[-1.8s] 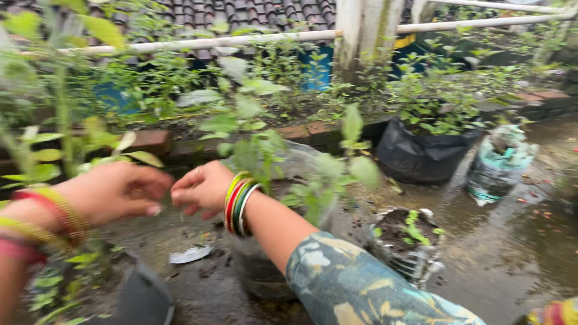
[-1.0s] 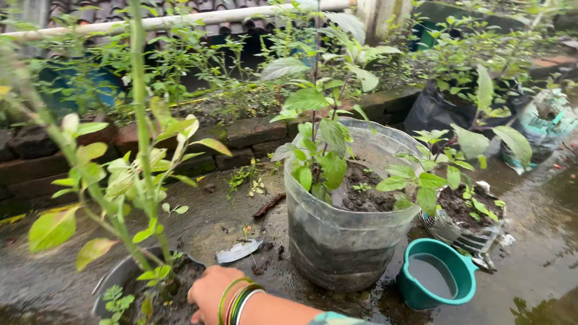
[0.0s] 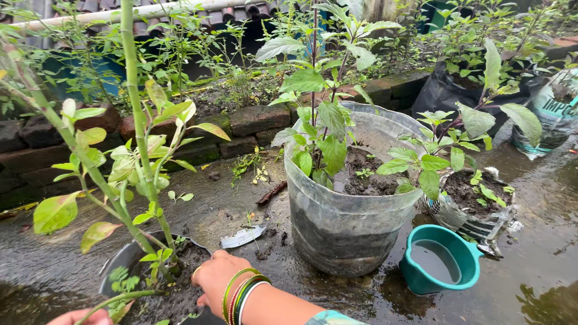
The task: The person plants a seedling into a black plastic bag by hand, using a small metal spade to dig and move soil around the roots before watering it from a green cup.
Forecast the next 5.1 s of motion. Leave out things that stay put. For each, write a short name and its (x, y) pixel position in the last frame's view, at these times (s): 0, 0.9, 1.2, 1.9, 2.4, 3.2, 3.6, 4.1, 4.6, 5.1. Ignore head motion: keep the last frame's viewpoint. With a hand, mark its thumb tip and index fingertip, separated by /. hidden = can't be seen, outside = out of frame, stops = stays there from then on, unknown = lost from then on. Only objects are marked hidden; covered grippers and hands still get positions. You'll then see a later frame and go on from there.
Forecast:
small weed with thin stem: hidden (9, 275) outside hidden hidden hidden hidden hidden hidden hidden
left hand: (103, 300)/(95, 303) (56, 283)/(53, 283) (65, 290)/(49, 274) (112, 319)/(106, 311) (144, 269)/(145, 252) (161, 261)/(158, 263) (149, 274)/(130, 266) (145, 277)/(147, 266) (144, 279)/(146, 272) (126, 276)/(115, 276)

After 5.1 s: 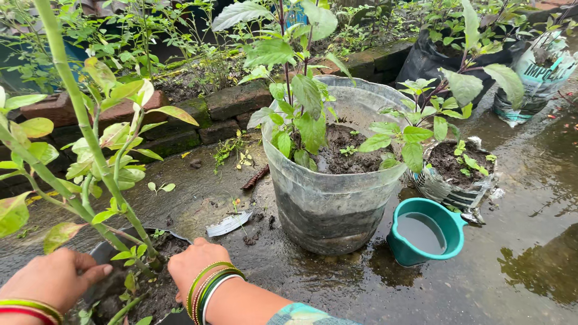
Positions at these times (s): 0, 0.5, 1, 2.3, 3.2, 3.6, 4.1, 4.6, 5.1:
left hand: (105, 275)/(94, 276) (116, 308)/(131, 272) (106, 307)/(116, 281) (118, 273)/(111, 255) (98, 286)/(114, 259) (124, 278)/(122, 260) (122, 314)/(121, 280) (104, 292)/(109, 273) (126, 288)/(128, 276)

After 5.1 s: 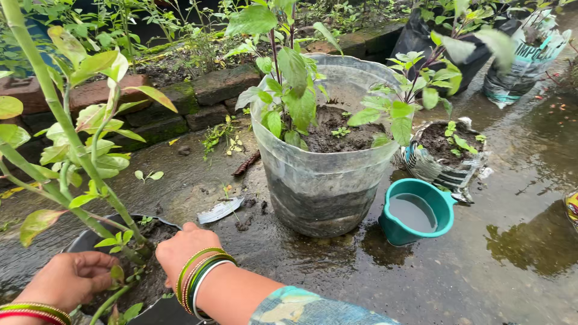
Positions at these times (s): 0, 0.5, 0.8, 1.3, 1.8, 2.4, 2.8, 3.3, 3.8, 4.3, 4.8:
small round-leaved weed: hidden hidden hidden hidden hidden (82, 299) (82, 299) (53, 285) (24, 271) outside hidden
left hand: (116, 276)/(118, 265) (110, 299)/(111, 269) (116, 304)/(115, 272) (106, 301)/(112, 275) (143, 291)/(129, 283) (71, 294)/(77, 271) (92, 267)/(99, 256) (72, 300)/(80, 296) (51, 314)/(56, 299) (20, 280)/(17, 270) (127, 310)/(116, 306)
right hand: (171, 290)/(178, 265) (130, 312)/(100, 204) (100, 314)/(81, 204) (105, 279)/(103, 192) (107, 279)/(106, 200) (128, 294)/(111, 220) (140, 317)/(182, 212) (145, 324)/(185, 214) stops

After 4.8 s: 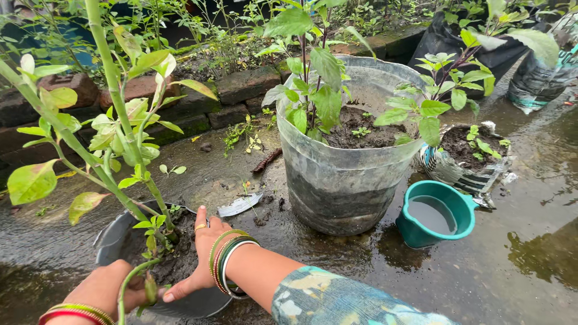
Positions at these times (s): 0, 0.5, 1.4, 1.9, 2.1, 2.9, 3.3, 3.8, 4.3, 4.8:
small leafy green seedling: (155, 293) (128, 277) (89, 252) (105, 248) (114, 247) (111, 246) (83, 258) (83, 258) hidden hidden
left hand: (150, 294)/(140, 290) (151, 296)/(142, 281) (81, 251)/(78, 255) (91, 247)/(91, 232) (102, 251)/(98, 230) (99, 253)/(94, 233) (61, 235)/(59, 218) (165, 175)/(169, 158) (177, 223)/(161, 199) (185, 229)/(164, 185)
right hand: (171, 306)/(208, 205) (169, 306)/(208, 203) (172, 304)/(209, 205) (172, 306)/(209, 206) (171, 306)/(208, 206) (169, 304)/(205, 205) (168, 301)/(200, 200) (167, 286)/(204, 202) (188, 273)/(225, 211) (191, 275)/(213, 225)

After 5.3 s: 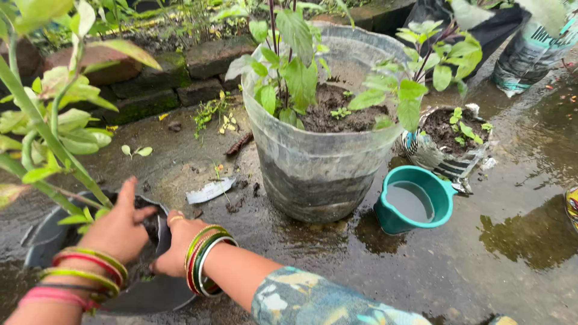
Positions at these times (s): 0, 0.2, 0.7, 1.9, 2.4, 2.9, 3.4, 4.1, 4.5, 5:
left hand: (149, 226)/(130, 179) (143, 234)/(139, 181) (140, 242)/(162, 199) (40, 241)/(31, 224) (86, 245)/(93, 229) (95, 233)/(87, 223) (98, 222)/(94, 210) (86, 246)/(84, 236) (71, 227)/(59, 216) (66, 251)/(53, 234)
right hand: (154, 273)/(178, 223) (154, 273)/(177, 223) (155, 272)/(178, 223) (155, 271)/(183, 213) (152, 272)/(182, 221) (154, 270)/(184, 210) (154, 268)/(182, 218) (153, 271)/(181, 221) (154, 270)/(183, 221) (155, 275)/(157, 188)

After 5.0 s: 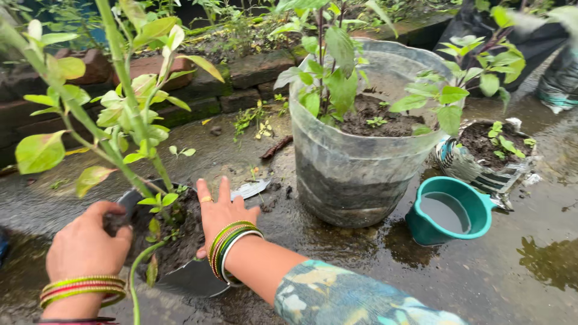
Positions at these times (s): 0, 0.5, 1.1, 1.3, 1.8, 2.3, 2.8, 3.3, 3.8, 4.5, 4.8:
left hand: (125, 231)/(115, 216) (62, 210)/(66, 203) (177, 192)/(166, 177) (202, 238)/(192, 229) (177, 234)/(166, 238) (191, 232)/(176, 237) (192, 237)/(178, 240) (204, 230)/(184, 240) (201, 216)/(201, 220) (180, 225)/(185, 219) (181, 221)/(180, 223)
right hand: (200, 260)/(205, 182) (200, 255)/(214, 210) (199, 254)/(214, 213) (204, 247)/(212, 206) (199, 255)/(214, 207) (201, 255)/(213, 206) (209, 243)/(213, 192) (204, 255)/(210, 189) (200, 257)/(212, 178) stops

